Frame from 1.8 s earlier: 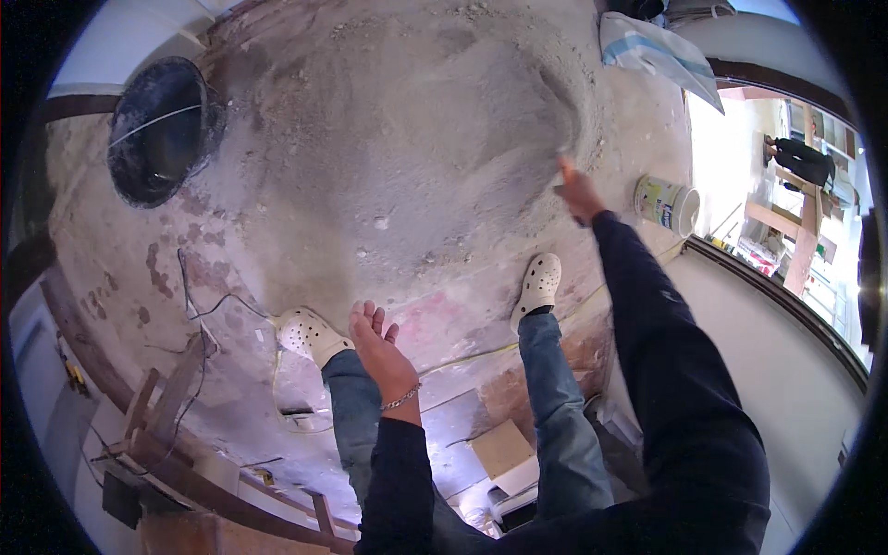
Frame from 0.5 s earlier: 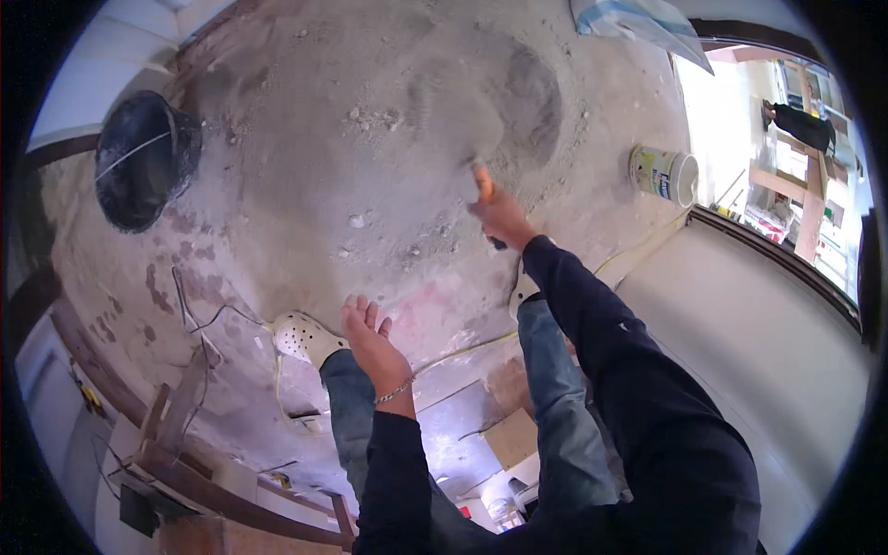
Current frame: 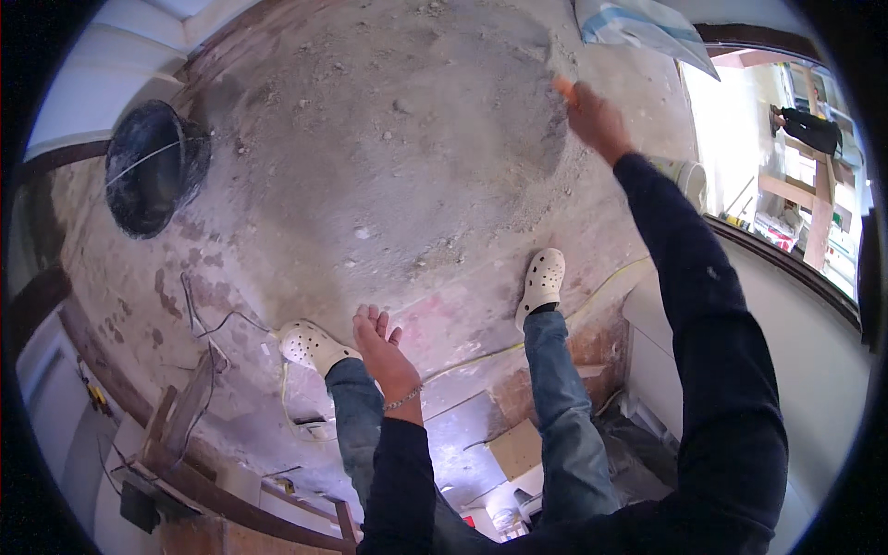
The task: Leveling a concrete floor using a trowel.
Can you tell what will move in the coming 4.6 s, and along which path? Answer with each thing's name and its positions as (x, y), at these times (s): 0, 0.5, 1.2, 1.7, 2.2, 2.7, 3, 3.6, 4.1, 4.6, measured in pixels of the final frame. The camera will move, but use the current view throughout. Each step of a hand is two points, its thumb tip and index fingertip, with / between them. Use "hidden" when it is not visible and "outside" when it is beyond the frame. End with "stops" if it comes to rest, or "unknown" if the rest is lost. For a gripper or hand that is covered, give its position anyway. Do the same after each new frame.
trowel with orange handle: (547, 76) (507, 127) (544, 88) (589, 98) (540, 152) (594, 187) (547, 183) (542, 231) (487, 218) (500, 157)
left hand: (356, 318)/(364, 304) (363, 318)/(368, 306) (376, 315)/(383, 306) (375, 313)/(381, 305) (377, 315)/(381, 305) (372, 317)/(380, 305) (362, 320)/(371, 306) (336, 310)/(349, 295) (292, 287)/(311, 276) (185, 276)/(206, 249)
right hand: (570, 103)/(570, 93) (531, 156)/(529, 146) (545, 127)/(540, 112) (604, 139)/(605, 130) (550, 193)/(553, 186) (578, 210)/(582, 214) (524, 214)/(527, 220) (514, 239)/(511, 248) (455, 257)/(465, 260) (506, 207)/(524, 208)

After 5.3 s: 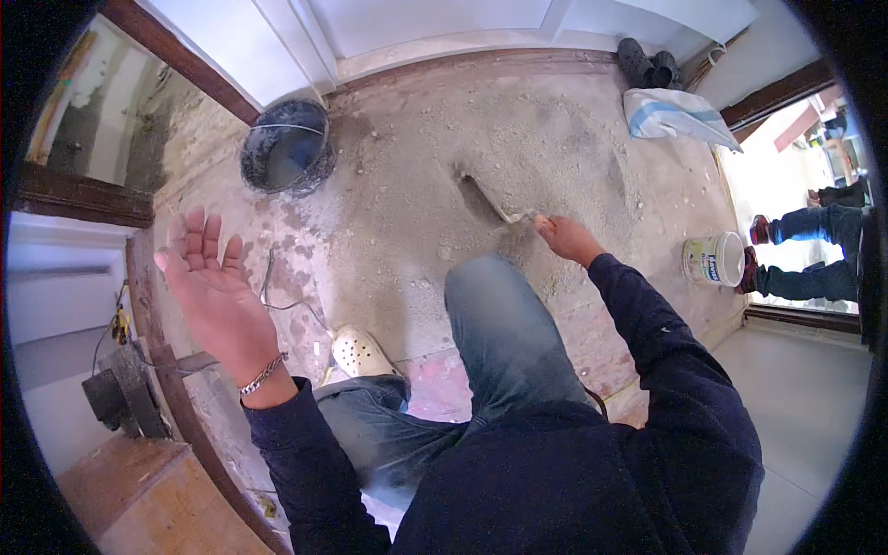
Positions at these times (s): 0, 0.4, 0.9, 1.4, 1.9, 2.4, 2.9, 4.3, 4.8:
trowel with orange handle: (505, 215) (547, 203) (596, 207) (584, 228) (579, 229) (605, 232) (611, 229) (572, 160) (585, 151)
left hand: (158, 254)/(182, 213) (138, 323)/(155, 270) (142, 323)/(156, 277) (150, 317)/(161, 279) (184, 257)/(200, 231) (172, 273)/(186, 242) (165, 278)/(181, 248) (182, 433)/(185, 415) (184, 437)/(185, 419)
right hand: (537, 221)/(547, 225) (565, 208)/(575, 218) (604, 214)/(607, 240) (594, 242)/(591, 267) (592, 240)/(595, 252) (618, 243)/(620, 256) (624, 242)/(624, 265) (598, 162)/(605, 168) (600, 155)/(607, 164)

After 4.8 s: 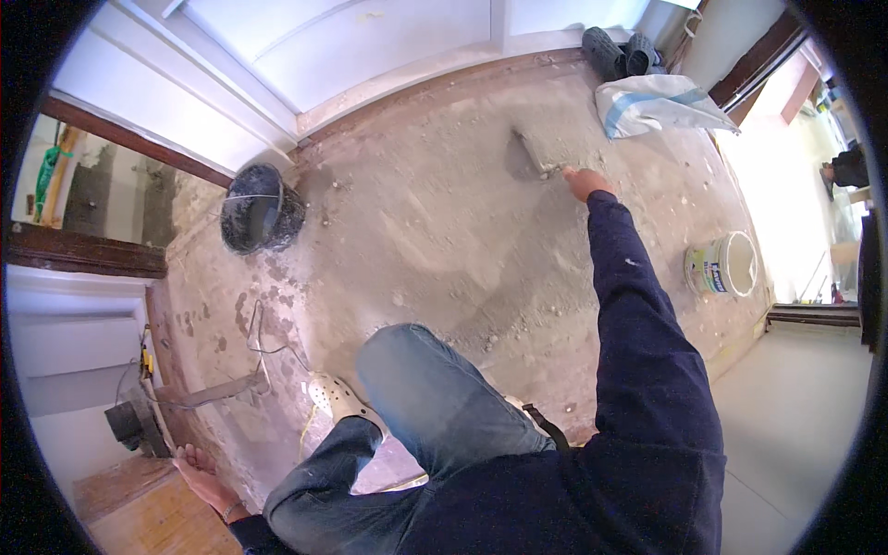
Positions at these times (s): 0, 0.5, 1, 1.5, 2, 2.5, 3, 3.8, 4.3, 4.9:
trowel with orange handle: (545, 168) (565, 207) (531, 202) (431, 202) (492, 175) (510, 200) (454, 197) (490, 323) (472, 310) (435, 291)
black bucket with wire handle: (261, 210) (261, 210) (261, 210) (261, 210) (261, 210) (261, 210) (261, 210) (257, 214) (244, 233) (217, 275)
left hand: (173, 460)/(179, 447) (177, 427)/(183, 412) (214, 417)/(215, 395) (259, 402)/(259, 382) (247, 396)/(252, 378) (195, 371)/(197, 362) (258, 264)/(244, 258) (261, 257)/(257, 251) (252, 266)/(248, 267) (239, 295)/(233, 291)
right hand: (560, 170)/(574, 177) (582, 217)/(597, 236) (553, 218)/(568, 223) (455, 212)/(450, 202) (512, 191)/(509, 181) (529, 219)/(539, 225) (470, 242)/(484, 236) (486, 374)/(492, 383) (468, 358)/(475, 366) (430, 329)/(436, 334)

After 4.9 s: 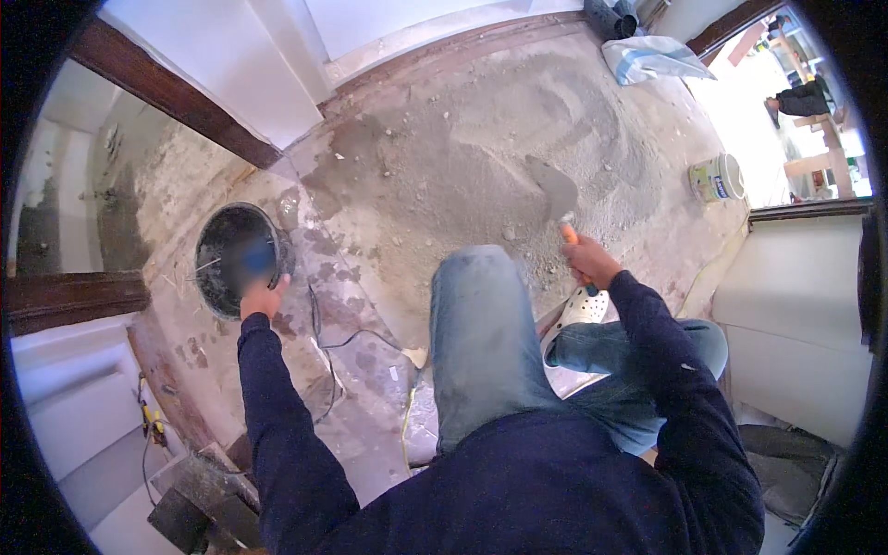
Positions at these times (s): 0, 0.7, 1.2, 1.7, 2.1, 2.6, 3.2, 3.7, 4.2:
trowel with orange handle: (563, 210) (492, 190) (450, 192) (483, 172) (526, 158) (474, 201) (377, 244) (405, 262) (579, 168)
right hand: (565, 246)/(569, 251) (482, 221)/(487, 222) (452, 229)/(455, 230) (494, 203)/(496, 195) (527, 190)/(529, 190) (483, 239)/(490, 224) (386, 250)/(393, 260) (426, 263)/(433, 268) (599, 204)/(589, 189)

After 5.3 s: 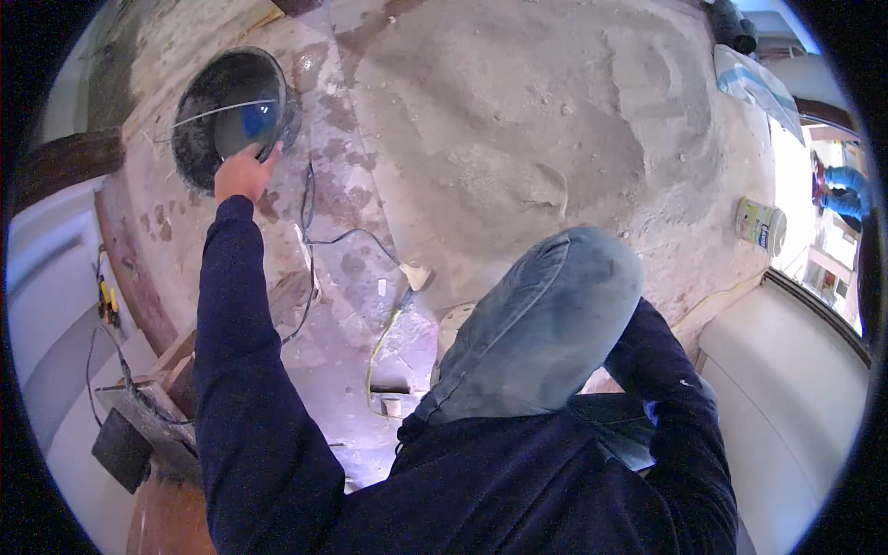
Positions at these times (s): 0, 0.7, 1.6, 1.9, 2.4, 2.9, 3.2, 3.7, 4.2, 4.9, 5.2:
trowel with orange handle: hidden (655, 173) (658, 176) (632, 177) (567, 179) (549, 179) (573, 181) (658, 173) (703, 184) (699, 186) (736, 146)
power cord with white plug: (415, 276) (409, 268) (332, 291) stops
left hand: (279, 141)/(257, 146) (417, 278)/(420, 258) (421, 178)/(386, 149) (627, 272)/(583, 195) (500, 443)/(457, 427) (472, 451)/(434, 437) (401, 440)/(374, 424) (378, 401)/(350, 382) (382, 374)/(355, 346) (423, 312)/(389, 288) (394, 329)/(369, 308)
right hand: (570, 236)/(582, 234) (666, 221)/(672, 219) (673, 210)/(674, 202) (647, 207)/(646, 197) (593, 206)/(588, 193) (585, 205)/(571, 192) (613, 189)/(599, 176) (684, 194)/(671, 173) (710, 215)/(707, 194) (710, 199)/(703, 206) (726, 175)/(726, 172)

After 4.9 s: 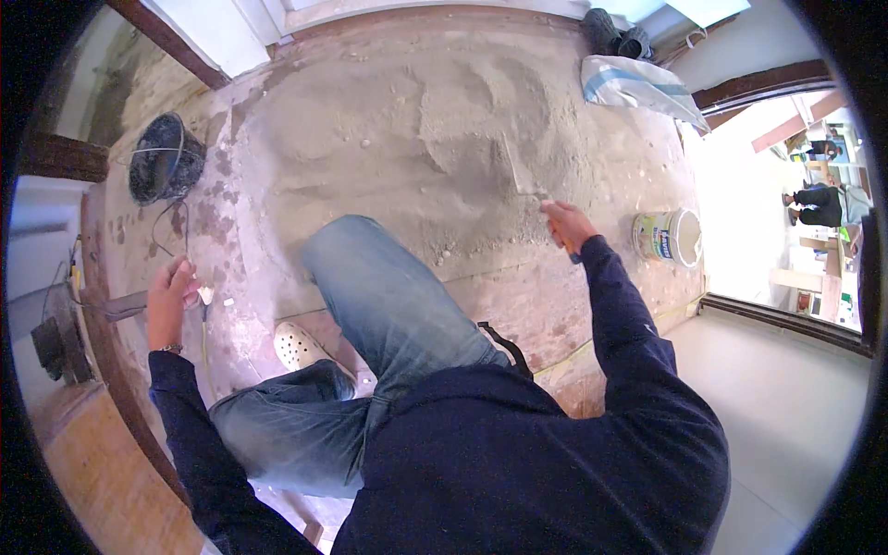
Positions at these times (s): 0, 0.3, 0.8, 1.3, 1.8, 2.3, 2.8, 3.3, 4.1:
trowel with orange handle: (529, 190) (587, 141) (505, 159) (439, 163) (351, 153) (328, 196) (356, 181) (338, 142) (380, 108)
left hand: (183, 260)/(184, 255) (176, 275)/(178, 271) (163, 295)/(168, 287) (166, 291)/(170, 283) (165, 334)/(167, 323) (167, 357)/(169, 346) (170, 352)/(172, 343) (169, 343)/(171, 332) (171, 303)/(173, 289)
right hand: (544, 201)/(542, 212) (579, 176)/(582, 175) (498, 188)/(504, 191) (447, 198)/(449, 187) (364, 187)/(369, 173) (336, 232)/(335, 218) (379, 197)/(379, 181) (356, 141)/(367, 134) (397, 111)/(409, 105)

